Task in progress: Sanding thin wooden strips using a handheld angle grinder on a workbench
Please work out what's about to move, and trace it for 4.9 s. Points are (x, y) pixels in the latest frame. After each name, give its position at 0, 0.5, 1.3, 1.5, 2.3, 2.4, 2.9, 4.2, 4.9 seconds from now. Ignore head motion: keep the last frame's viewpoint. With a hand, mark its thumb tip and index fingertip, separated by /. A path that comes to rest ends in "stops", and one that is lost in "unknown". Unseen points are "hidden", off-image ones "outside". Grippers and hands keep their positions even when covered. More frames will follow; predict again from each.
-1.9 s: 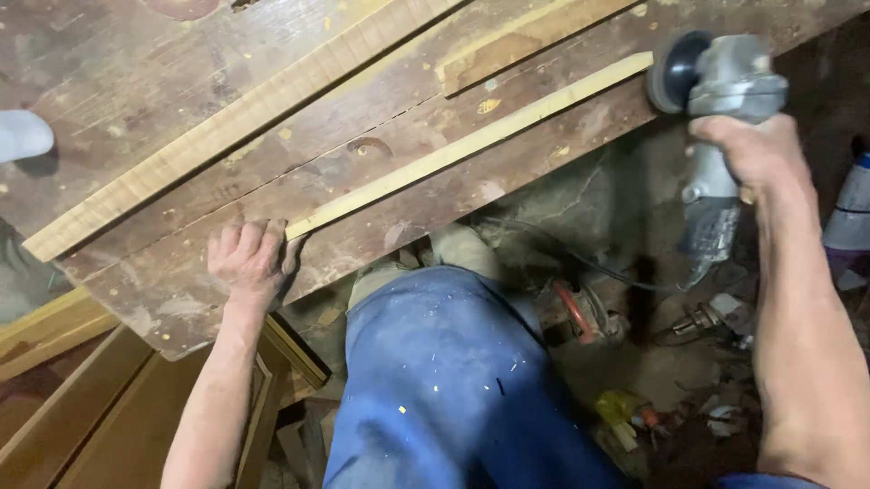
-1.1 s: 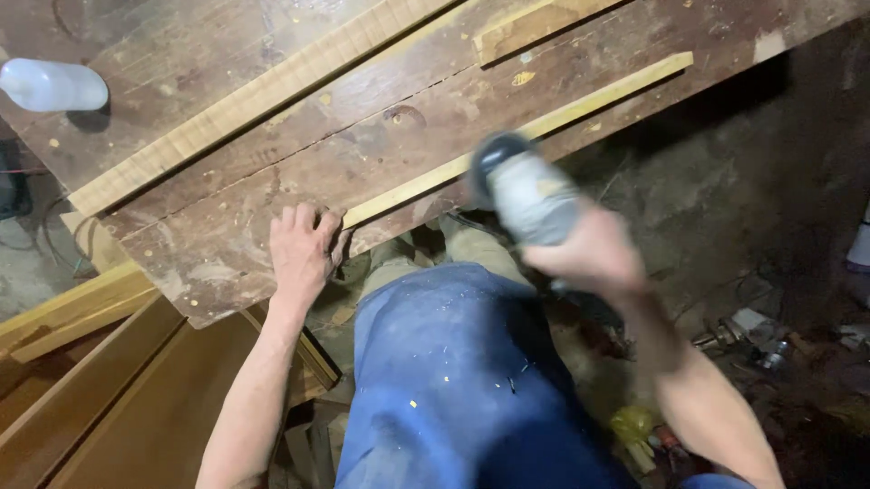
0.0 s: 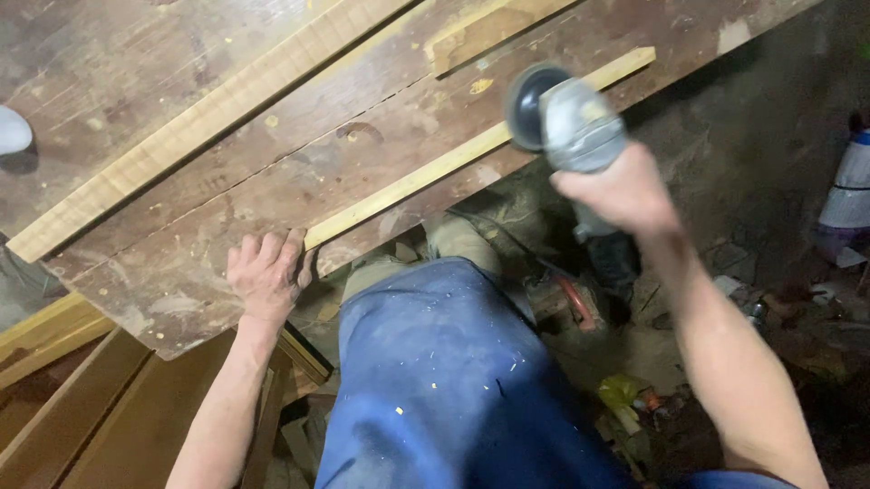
gray angle grinder with sanding disc: (587, 147) (445, 212) (600, 170) (448, 216) (489, 209) (447, 238) (750, 109) (457, 235) (614, 104)
pale yellow thin wooden strip: (453, 160) (445, 158) (457, 139) (458, 139) (456, 141) (452, 143) (462, 141) (385, 173) (385, 178)
left hand: (310, 247)/(299, 236) (306, 246)/(297, 233) (319, 246)/(305, 219) (318, 244)/(309, 217) (318, 260)/(308, 227) (318, 259)/(307, 230) (339, 244)/(319, 198) (292, 252)/(273, 231) (292, 252)/(273, 233)
right hand: (546, 186)/(575, 165) (430, 256)/(471, 217) (566, 183)/(576, 175) (458, 250)/(480, 215) (495, 255)/(509, 218) (463, 277)/(475, 229) (711, 118)/(712, 123) (455, 288)/(472, 245) (576, 135)/(595, 115)

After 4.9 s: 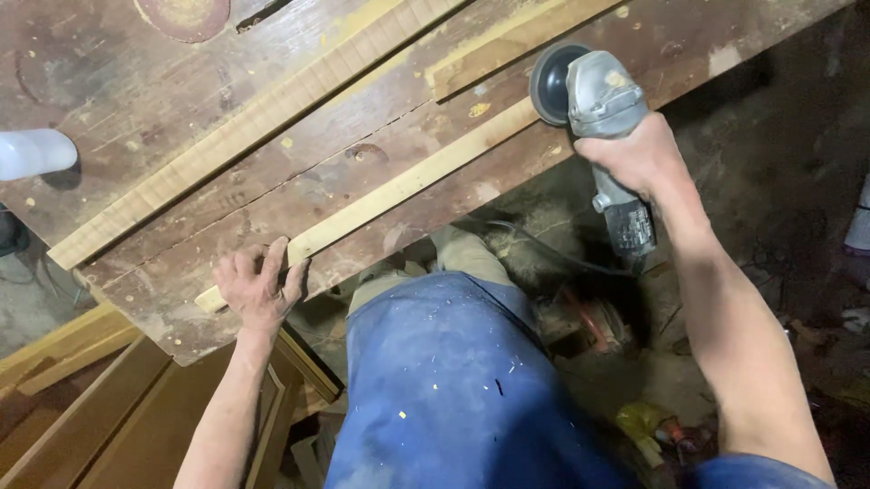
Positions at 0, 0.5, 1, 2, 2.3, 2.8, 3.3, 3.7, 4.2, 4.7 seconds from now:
gray angle grinder with sanding disc: (608, 122) (483, 180) (611, 127) (388, 255) (439, 226) (612, 125) (466, 177) (576, 150) (477, 222) (643, 170)
pale yellow thin wooden strip: (391, 193) (387, 196) (393, 195) (396, 175) (388, 184) (391, 194) (393, 195) (391, 191) (394, 199) (397, 200)
left hand: (302, 262)/(285, 243) (303, 259)/(286, 241) (304, 259)/(287, 242) (286, 255)/(272, 240) (287, 254)/(273, 248) (281, 250)/(274, 248) (282, 250)/(275, 244) (281, 249)/(277, 243) (286, 260)/(289, 245) (297, 268)/(278, 244)
right hand: (571, 151)/(590, 133) (470, 217)/(501, 193) (580, 153)/(598, 144) (385, 295)/(416, 254) (427, 269)/(459, 233) (575, 157)/(596, 143) (445, 222)/(483, 189) (543, 187)/(568, 166) (471, 263)/(507, 226) (598, 200)/(620, 184)

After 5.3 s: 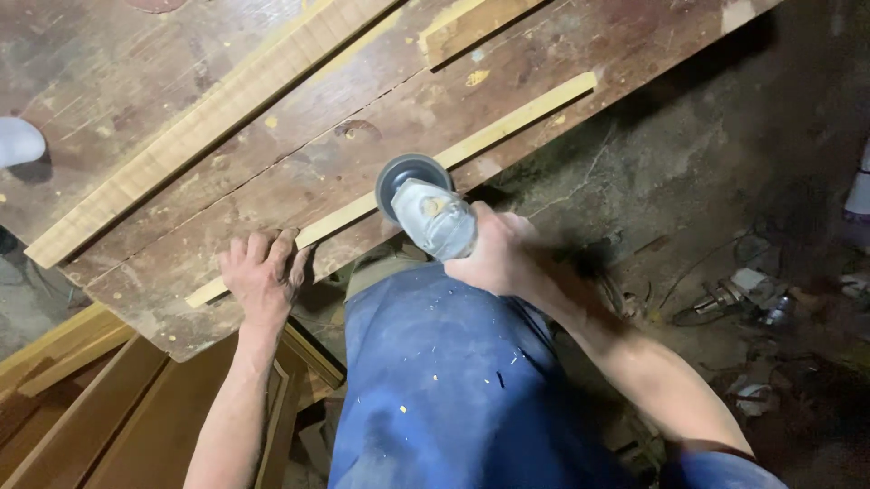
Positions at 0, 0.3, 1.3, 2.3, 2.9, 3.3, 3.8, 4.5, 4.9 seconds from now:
gray angle grinder with sanding disc: (439, 224) (563, 161) (437, 215) (684, 174) (393, 210) (607, 83) (574, 81) (504, 127) (651, 54)
pale yellow thin wooden strip: (394, 192) (392, 196) (385, 179) (235, 10) stops
tan thin wooden strip with darker end: (503, 12) (503, 12) (503, 12) outside (441, 144) (441, 121) (433, 100) (384, 124) (392, 106)
left hand: (307, 245)/(292, 236) (310, 243)/(295, 233) (304, 241)/(286, 229) (508, 42)/(494, 12) (302, 237)/(271, 215) (302, 234)/(273, 218) (303, 229)/(275, 213) (276, 225)/(265, 226) (274, 218)/(266, 231)
right hand: (450, 247)/(471, 226) (531, 198)/(566, 182) (438, 260)/(470, 215) (639, 188)/(667, 181) (402, 255)/(420, 210) (568, 124)/(595, 100) (537, 133)/(562, 100) (479, 176)/(510, 146) (616, 86)/(627, 70)

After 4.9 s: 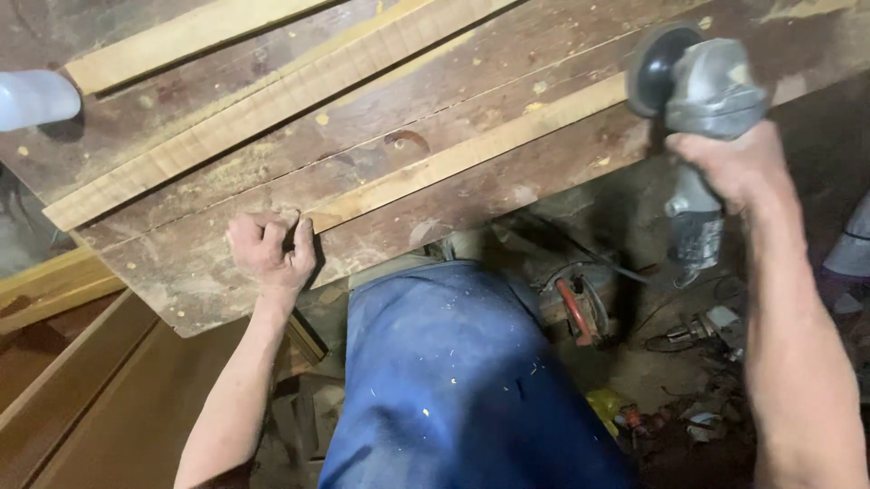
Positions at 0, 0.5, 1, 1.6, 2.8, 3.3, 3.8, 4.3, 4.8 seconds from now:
gray angle grinder with sanding disc: (710, 122) (440, 201) (510, 191) (689, 159) (723, 108) (494, 177) (467, 208) (710, 124) (471, 242)
tan thin wooden strip with darker end: (469, 153) (435, 172) (443, 173) (478, 146) (482, 152) (479, 150) (461, 159) (480, 147) (490, 164)
left hand: (303, 216)/(292, 228) (271, 241)/(270, 235) (323, 231)/(291, 218) (335, 235)/(298, 202) (323, 226)/(298, 231) (311, 229)/(297, 233) (308, 234)/(294, 237) (325, 224)/(294, 237) (304, 233)/(325, 214)
right hand: (669, 146)/(680, 131) (409, 248)/(449, 214) (483, 236)/(512, 210) (645, 183)/(659, 164) (684, 129)/(697, 115) (453, 243)/(492, 205) (445, 255)/(484, 215) (674, 150)/(687, 131) (483, 286)/(502, 241)

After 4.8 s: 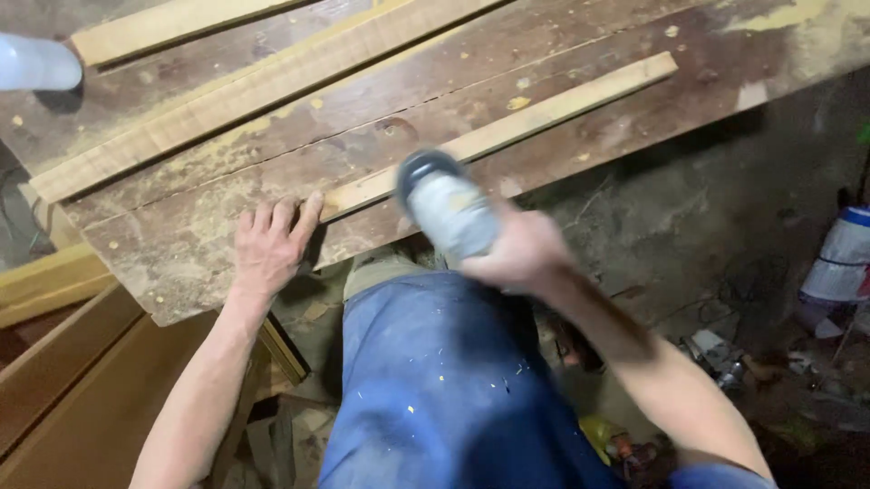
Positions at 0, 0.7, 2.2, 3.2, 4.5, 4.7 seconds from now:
gray angle grinder with sanding disc: (459, 221) (717, 157) (617, 164) (457, 193) (455, 209) (604, 166)
tan thin wooden strip with darker end: (478, 143) (464, 147) (468, 160) (462, 156) (471, 144) (472, 143)
left hand: (297, 213)/(318, 194) (312, 231)/(300, 186) (322, 221)/(309, 207) (317, 220)/(307, 206) (328, 213)/(309, 189) (327, 213)/(308, 190)
right hand: (471, 261)/(489, 224) (681, 174)/(688, 161) (584, 194)/(605, 182) (432, 237)/(474, 213) (464, 247)/(486, 215) (578, 199)/(589, 195)

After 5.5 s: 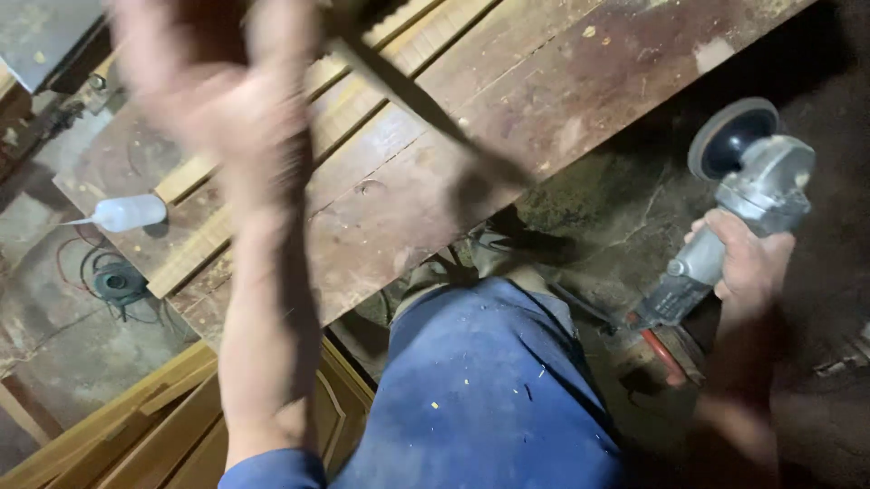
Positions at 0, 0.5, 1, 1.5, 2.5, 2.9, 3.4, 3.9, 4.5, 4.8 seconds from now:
gray angle grinder with sanding disc: (741, 215) (673, 229) (418, 228) (565, 124) (558, 135) (549, 132) (456, 198) (585, 127) (416, 218) (531, 146)
tan thin wooden strip with darker end: (412, 200) (393, 213) (389, 218) (394, 218) (385, 223) (387, 218) (383, 222) (385, 219) (378, 212) (379, 212)
right hand: (707, 210)/(711, 216) (636, 245)/(642, 246) (412, 275)/(441, 243) (532, 158)/(555, 142) (533, 166)/(553, 149) (527, 162)/(539, 151) (442, 243)/(475, 214) (561, 158)/(580, 143) (411, 257)/(443, 224) (507, 186)/(537, 161)

